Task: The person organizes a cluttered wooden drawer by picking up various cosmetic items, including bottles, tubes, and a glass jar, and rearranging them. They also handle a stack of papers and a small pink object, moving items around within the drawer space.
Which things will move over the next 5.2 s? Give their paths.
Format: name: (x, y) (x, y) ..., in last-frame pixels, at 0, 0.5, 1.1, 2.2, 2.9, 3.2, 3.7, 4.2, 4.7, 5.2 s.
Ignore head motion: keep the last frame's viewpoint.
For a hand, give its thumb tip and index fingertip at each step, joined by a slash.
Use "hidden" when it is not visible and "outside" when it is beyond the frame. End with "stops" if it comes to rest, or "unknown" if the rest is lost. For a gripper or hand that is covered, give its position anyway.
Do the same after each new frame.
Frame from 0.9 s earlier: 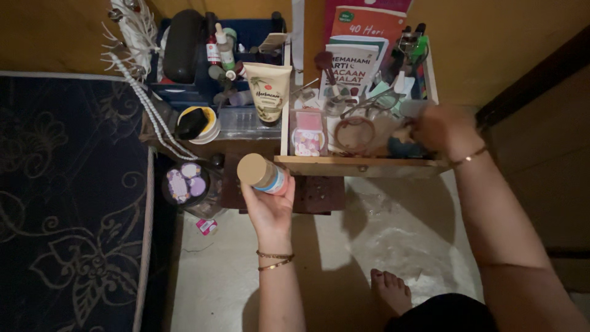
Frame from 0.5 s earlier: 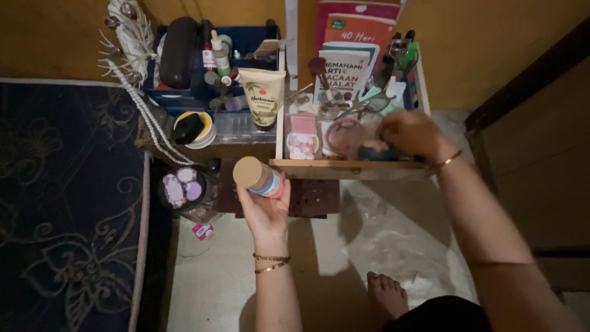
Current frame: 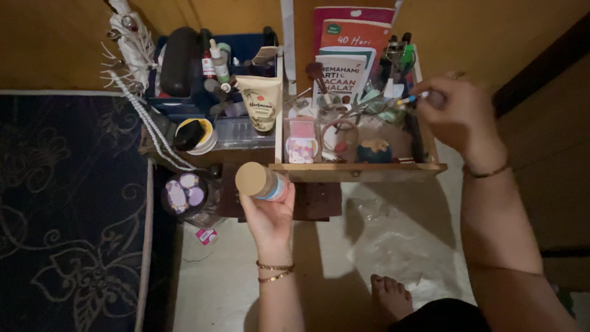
pink and blue bottle with tan cap: (263, 183) (271, 181) (270, 183) (275, 187) (291, 186) (292, 186) (309, 187) (364, 109) (373, 99) (371, 104)
round white-rimmed case with pink pieces: (340, 140) (340, 140) (340, 140) (407, 102) (372, 96) (372, 95) (381, 89) stops
left hand: (241, 185)/(262, 170) (250, 183)/(268, 169) (249, 185)/(267, 171) (254, 190)/(272, 175) (269, 186)/(287, 173) (270, 185)/(287, 172) (288, 185)/(305, 172) (360, 136)/(352, 114) (371, 119)/(368, 105) (375, 121)/(368, 98)
right hand: (422, 101)/(414, 92) (402, 131)/(395, 120) (381, 129)/(378, 126) (411, 111)/(411, 100) (396, 93)/(388, 77) (390, 96)/(378, 83) (366, 170)/(356, 128) (364, 124)/(365, 87) (372, 114)/(368, 92) (376, 112)/(373, 94)

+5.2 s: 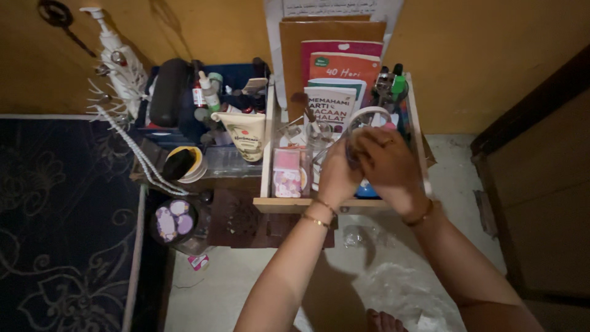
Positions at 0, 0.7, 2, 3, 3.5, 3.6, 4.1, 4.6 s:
pink and blue bottle with tan cap: (358, 146) (353, 158) (319, 181) stops
small pink packet: (198, 261) (198, 261) (203, 271) (222, 303) (335, 258) (354, 231) hidden hidden
clear plastic wrapper: (360, 237) (360, 237) (360, 237) (360, 237) (360, 237) (365, 236) (327, 276) (237, 291)
left hand: (363, 160)/(356, 137) (331, 204)/(323, 181) (196, 299)/(192, 293) (208, 307)/(206, 301) (217, 312)/(209, 299) (228, 316)/(215, 293) (208, 298)/(188, 287) (210, 306)/(206, 297)
right hand: (362, 155)/(358, 138) (352, 170)/(353, 146) (210, 283)/(202, 279) (226, 306)/(224, 293) (324, 255)/(328, 243) (351, 238)/(362, 228) (326, 264)/(329, 262) (243, 281)/(248, 279)

